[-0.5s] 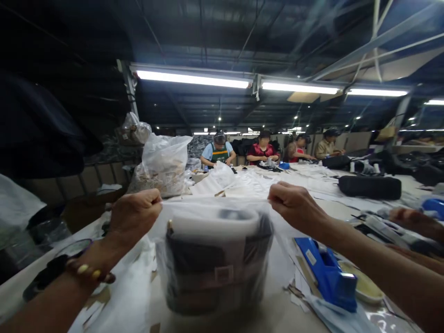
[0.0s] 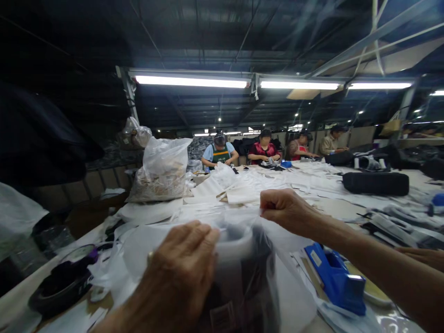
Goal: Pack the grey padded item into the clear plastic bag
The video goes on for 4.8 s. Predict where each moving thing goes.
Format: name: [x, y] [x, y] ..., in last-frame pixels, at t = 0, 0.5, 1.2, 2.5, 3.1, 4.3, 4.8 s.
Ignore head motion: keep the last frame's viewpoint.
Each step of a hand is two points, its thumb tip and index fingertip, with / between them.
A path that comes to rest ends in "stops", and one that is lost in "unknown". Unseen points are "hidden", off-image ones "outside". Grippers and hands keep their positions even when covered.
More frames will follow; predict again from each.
grey padded item: [222, 282] [214, 277] [215, 274] [217, 276] [216, 274] [209, 274] [215, 274]
clear plastic bag: [222, 276] [217, 273] [222, 264] [218, 264] [216, 268] [215, 270] [224, 267]
left hand: [206, 247]/[215, 229] [247, 273]/[246, 233] [236, 221]/[234, 208] [219, 213]/[223, 223] [219, 212]/[219, 220] [182, 241]/[169, 254] [167, 267]/[167, 263]
right hand: [270, 213]/[268, 217] [262, 216]/[256, 223] [253, 211]/[252, 217] [236, 238]/[237, 248] [233, 215]/[234, 221] [234, 222]/[246, 227] [257, 251]/[249, 233]

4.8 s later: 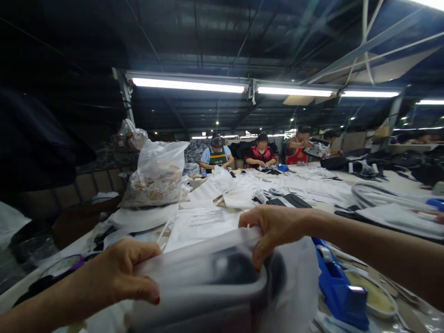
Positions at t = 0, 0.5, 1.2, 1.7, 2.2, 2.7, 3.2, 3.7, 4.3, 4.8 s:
grey padded item: [212, 291] [207, 297] [197, 293] [197, 285] [205, 251] [205, 295] [206, 290] stops
clear plastic bag: [222, 285] [217, 291] [202, 286] [200, 279] [202, 253] [202, 316] [203, 313] [203, 311] [208, 305] [203, 299]
left hand: [158, 287]/[159, 281] [160, 280]/[140, 295] [163, 255]/[149, 259] [151, 268]/[158, 256] [142, 263]/[171, 249] outside outside outside outside unknown
right hand: [258, 266]/[249, 246] [250, 262]/[255, 252] [233, 234]/[238, 233] [229, 231]/[236, 230] [252, 240]/[233, 243] outside outside outside outside [259, 267]/[262, 272]

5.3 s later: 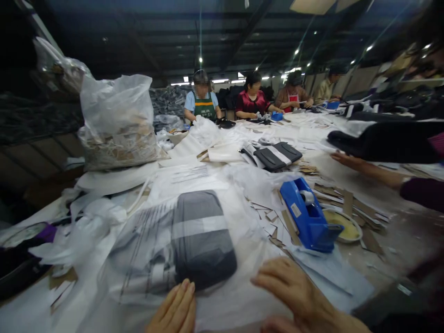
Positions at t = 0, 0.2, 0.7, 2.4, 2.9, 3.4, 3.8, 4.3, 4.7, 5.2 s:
clear plastic bag: [179, 259] [179, 259] [181, 257] hidden hidden [178, 241] [179, 244] [180, 245] [173, 245] [172, 245]
right hand: [258, 306]/[249, 274] [282, 293]/[278, 311] [223, 293]/[222, 308] [325, 206]/[326, 220] [342, 247]/[340, 261] [237, 263]/[241, 271] [212, 244]/[216, 244] [207, 270]/[198, 251] [208, 272]/[196, 248] [206, 274]/[192, 252]

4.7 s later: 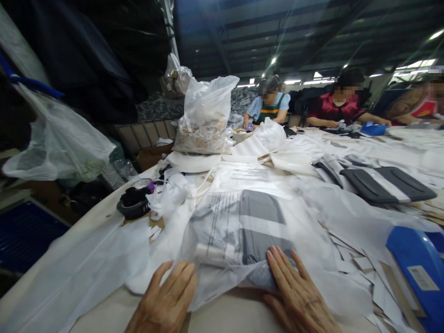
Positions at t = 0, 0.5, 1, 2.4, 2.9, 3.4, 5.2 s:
clear plastic bag: [243, 240] [240, 239] [242, 239] hidden [255, 243] [245, 239] hidden
left hand: [181, 294]/[198, 282] [176, 246]/[175, 266] [201, 261]/[192, 274] unknown
right hand: [271, 287]/[267, 256] [268, 289]/[263, 258] [274, 290]/[265, 257] outside unknown

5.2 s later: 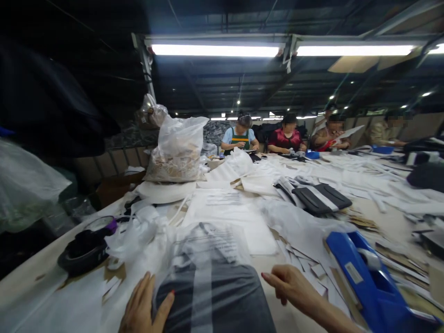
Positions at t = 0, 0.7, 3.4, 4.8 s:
grey padded item: hidden [213, 268] [209, 320] [209, 320]
clear plastic bag: hidden [209, 264] outside outside
right hand: [260, 270]/[274, 289] [241, 222]/[241, 225] outside outside

